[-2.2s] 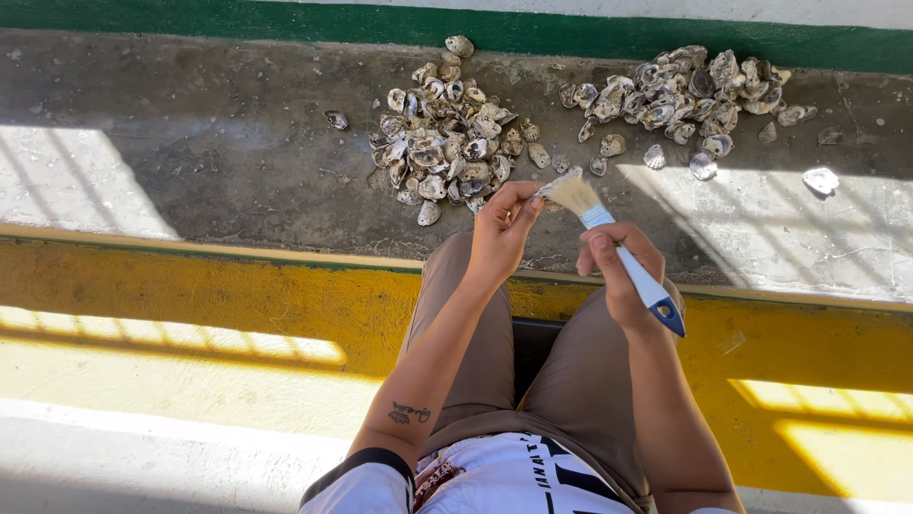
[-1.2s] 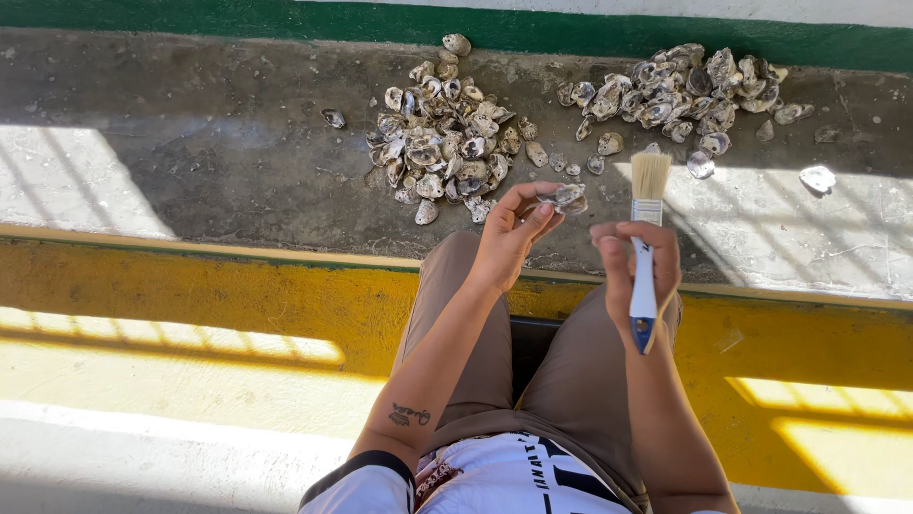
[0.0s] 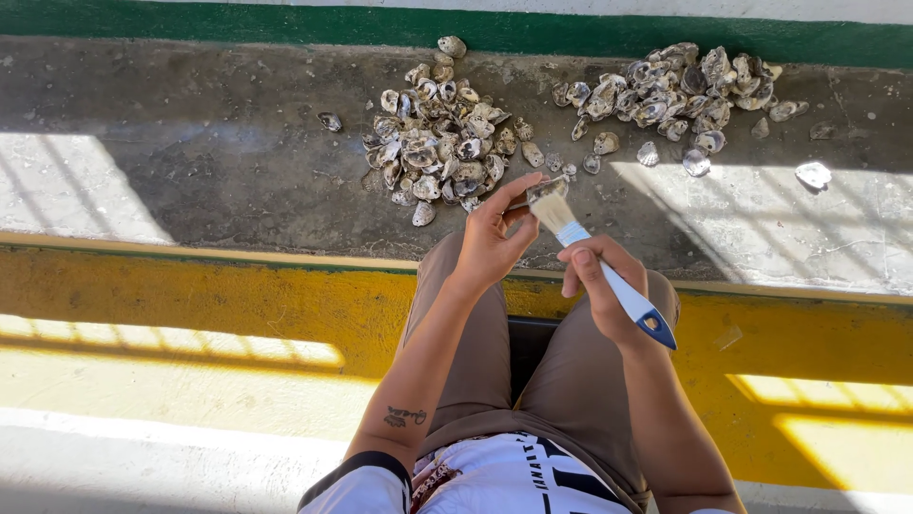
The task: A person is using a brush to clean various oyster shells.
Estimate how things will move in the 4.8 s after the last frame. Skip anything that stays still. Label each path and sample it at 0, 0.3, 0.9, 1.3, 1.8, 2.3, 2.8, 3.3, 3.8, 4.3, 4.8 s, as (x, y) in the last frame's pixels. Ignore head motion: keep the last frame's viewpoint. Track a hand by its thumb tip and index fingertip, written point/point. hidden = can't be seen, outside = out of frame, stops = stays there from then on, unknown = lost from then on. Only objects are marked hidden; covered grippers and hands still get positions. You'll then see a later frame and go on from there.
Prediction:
white and blue paintbrush: (599, 267) (611, 254) (604, 266) (622, 277) (636, 299) (627, 314) (630, 309) (637, 304) (639, 252) (654, 173) (628, 153)
gray mottled oyster shell: (546, 191) (550, 200) (553, 193) (558, 212) (569, 227) (580, 224) (580, 229) (568, 241) (531, 214) (523, 179) (515, 146)
white ridged oyster shell: (648, 153) (648, 153) (648, 153) (648, 153) (648, 153) (648, 153) (648, 153) (648, 153) (648, 153) (644, 165) (607, 135)
left hand: (534, 217)/(537, 176) (537, 220)/(541, 185) (541, 220)/(548, 183) (547, 233)/(552, 194) (558, 249)/(565, 210) (563, 253)/(578, 211) (561, 254)/(575, 212) (552, 262)/(562, 224) (521, 232)/(523, 202) (463, 201)/(446, 176) (519, 203)/(522, 189)
right hand: (588, 250)/(572, 257) (583, 231)/(581, 229) (593, 248)/(576, 252) (605, 252)/(596, 248) (619, 274)/(607, 274) (606, 299)/(595, 293) (602, 296)/(591, 297) (604, 286)/(600, 284) (614, 241)/(605, 243) (634, 177)/(651, 161) (598, 148)/(621, 140)

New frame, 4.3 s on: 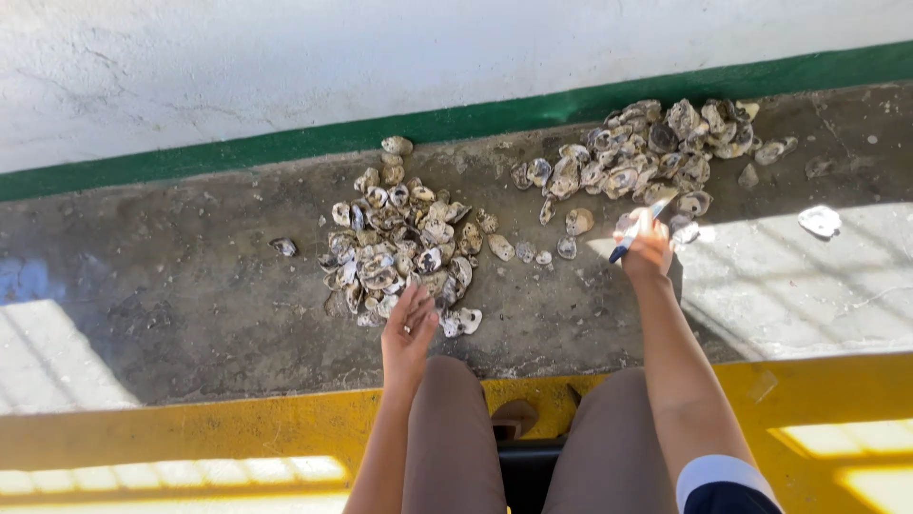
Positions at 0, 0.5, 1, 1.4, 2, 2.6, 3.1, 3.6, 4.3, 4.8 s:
white and blue paintbrush: (639, 230) (601, 237) (621, 377) (647, 472) (687, 464) (663, 511) (650, 481) (618, 476) (621, 488) (609, 495)
gray mottled oyster shell: (485, 304) (472, 265) (472, 265) hidden hidden hidden hidden hidden hidden hidden
white ridged oyster shell: (626, 224) (574, 223) (563, 313) (563, 298) (555, 347) (543, 341) (540, 342) (555, 349) (552, 350) (551, 356)
left hand: (434, 315)/(412, 286) (493, 310)/(494, 291) (555, 314)/(567, 288) (550, 321)/(562, 299) (540, 365)/(556, 342) (531, 362)/(549, 341) (529, 355)/(544, 338) (550, 372)/(543, 359) (538, 371)/(530, 368) (537, 376)/(531, 370)
right hand: (618, 235)/(633, 218) (567, 235)/(590, 225) (562, 348)/(600, 367) (640, 476)/(598, 441) (676, 453)/(644, 419) (651, 506)/(614, 474) (629, 469)/(600, 445) (593, 469)/(577, 439) (599, 483)/(577, 449) (581, 483)/(564, 456)

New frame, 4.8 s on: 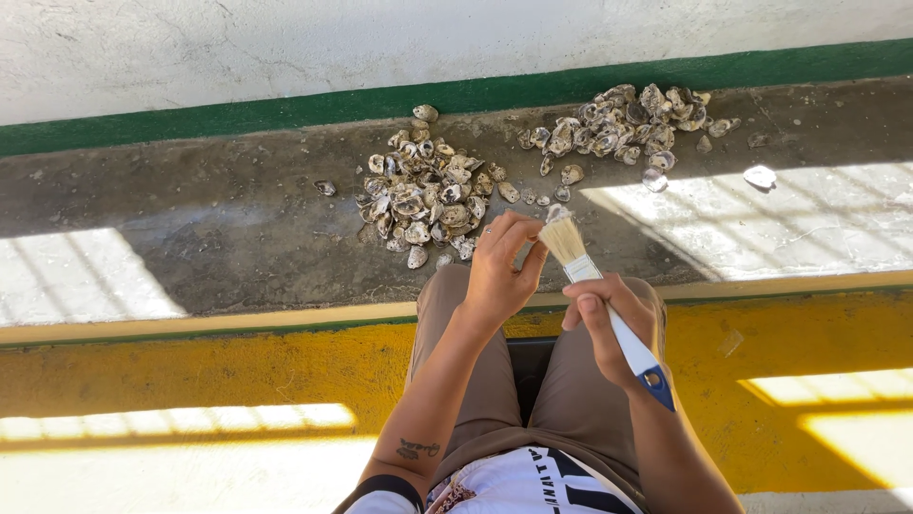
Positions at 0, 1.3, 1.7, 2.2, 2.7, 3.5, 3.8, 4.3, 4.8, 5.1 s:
white and blue paintbrush: (606, 310) (593, 303) (592, 307) (596, 305) (601, 325) (624, 331) (624, 317) (639, 314) (632, 328) (621, 317)
white ridged oyster shell: (558, 218) (540, 211) (537, 210) (540, 210) (552, 229) (539, 236) (539, 240) (544, 247) (548, 247) (549, 240)
left hand: (547, 242)/(543, 231) (517, 222)/(525, 203) (516, 221)/(523, 200) (521, 222)/(532, 197) (528, 235)/(541, 210) (520, 243)/(534, 219) (524, 247)/(538, 224) (531, 254)/(540, 231) (540, 260)/(541, 239) (544, 256)/(544, 238)
right hand: (584, 295)/(570, 294) (563, 297)/(559, 294) (560, 302)/(554, 294) (563, 299)/(557, 291) (569, 319)/(562, 312) (594, 331)/(583, 324) (597, 301)/(589, 297) (614, 298)/(608, 291) (600, 318)/(595, 310) (584, 296)/(586, 292)

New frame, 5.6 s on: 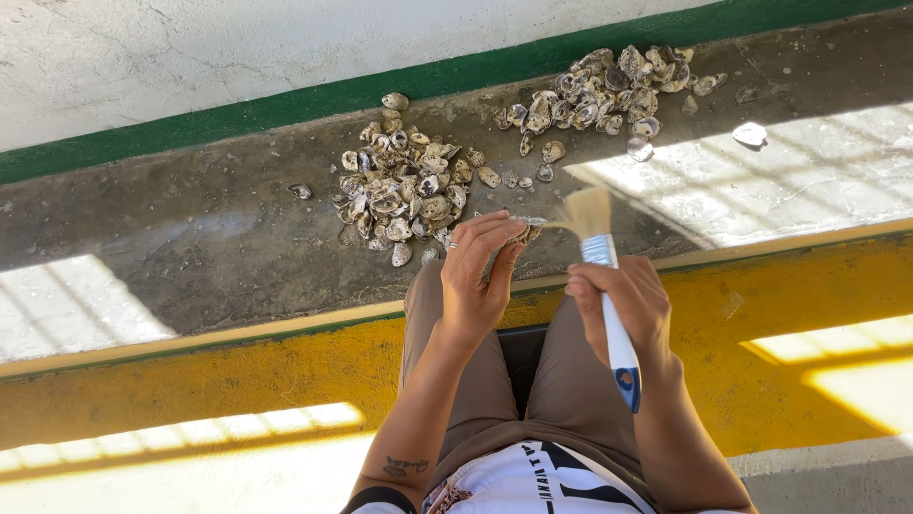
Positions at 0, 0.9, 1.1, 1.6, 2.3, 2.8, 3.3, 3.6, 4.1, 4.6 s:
white and blue paintbrush: (609, 297) (579, 312) (576, 306) (582, 310) (580, 296) (587, 298) (598, 300) (599, 295) (609, 287) (588, 311)
left hand: (521, 241)/(519, 227) (492, 219)/(500, 204) (501, 226)/(517, 201) (497, 221)/(517, 201) (511, 224)/(530, 209) (508, 220)/(530, 206) (510, 227)/(529, 210) (512, 226)/(524, 204) (519, 244)/(508, 195) (519, 248)/(506, 199)
right hand: (569, 278)/(576, 273) (540, 302)/(543, 294) (539, 297)/(542, 289) (548, 303)/(545, 298) (542, 282)/(550, 277) (549, 284)/(553, 278) (562, 290)/(559, 281) (564, 277)/(566, 268) (579, 270)/(574, 262) (554, 306)/(548, 297)

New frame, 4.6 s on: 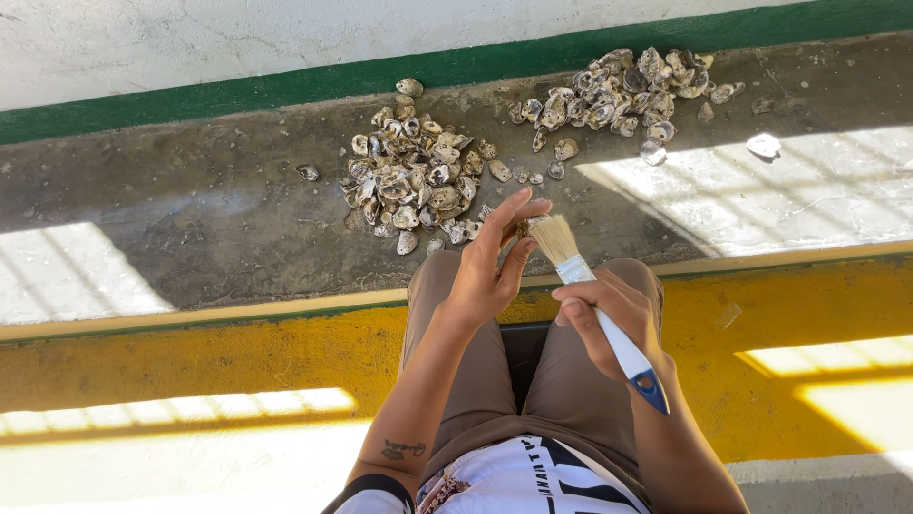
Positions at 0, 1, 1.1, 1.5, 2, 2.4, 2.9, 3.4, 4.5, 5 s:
white and blue paintbrush: (599, 310) (575, 303) (580, 301) (577, 300) (580, 294) (558, 293) (595, 275) (565, 179) (572, 205) (580, 226)
white ridged oyster shell: (529, 227) (532, 231) (528, 231) (524, 231) (521, 226) (513, 225) (446, 199) (418, 175) stops
tan oyster shell with gray interior: (566, 148) (566, 148) (566, 148) (566, 148) (566, 148) (566, 148) (566, 148) (552, 157) (535, 210) (500, 217)
left hand: (532, 241)/(524, 191) (516, 230)/(523, 211) (516, 228)/(524, 211) (511, 228)/(518, 211) (506, 224)/(511, 208) (505, 230)/(503, 216) (437, 226)/(447, 218) (445, 251)/(460, 242) (513, 255)/(510, 238) (525, 242)/(513, 194)
right hand: (565, 302)/(559, 293) (543, 282)/(547, 279) (550, 279)/(555, 276) (547, 277)/(551, 272) (546, 282)/(546, 272) (531, 288)/(534, 279) (573, 275)/(572, 267) (566, 201)/(556, 177) (552, 203)/(554, 205) (548, 219)/(554, 208)

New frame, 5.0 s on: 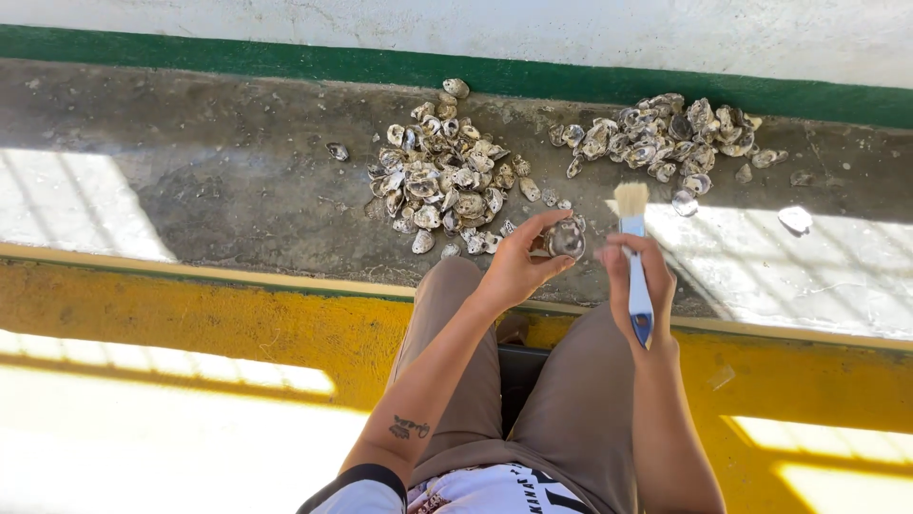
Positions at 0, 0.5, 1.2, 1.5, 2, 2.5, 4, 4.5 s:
white and blue paintbrush: (636, 263) (619, 295) (637, 289) (647, 269) (658, 275) (638, 289) (628, 293) (621, 288)
tan oyster shell with gray interior: (565, 238) (571, 225) (572, 228) (592, 240) (586, 237) (572, 227) stops
left hand: (571, 265)/(572, 216) (573, 249)/(563, 199) (577, 246)/(563, 197) (590, 260)/(576, 209) (576, 255)/(581, 220) (567, 245)/(567, 207) stops
right hand: (607, 249)/(612, 239) (600, 278)/(596, 267) (608, 273)/(599, 268) (606, 254)/(629, 244) (613, 260)/(637, 246) (611, 265)/(610, 257) (593, 278)/(589, 271) (585, 271)/(590, 265)

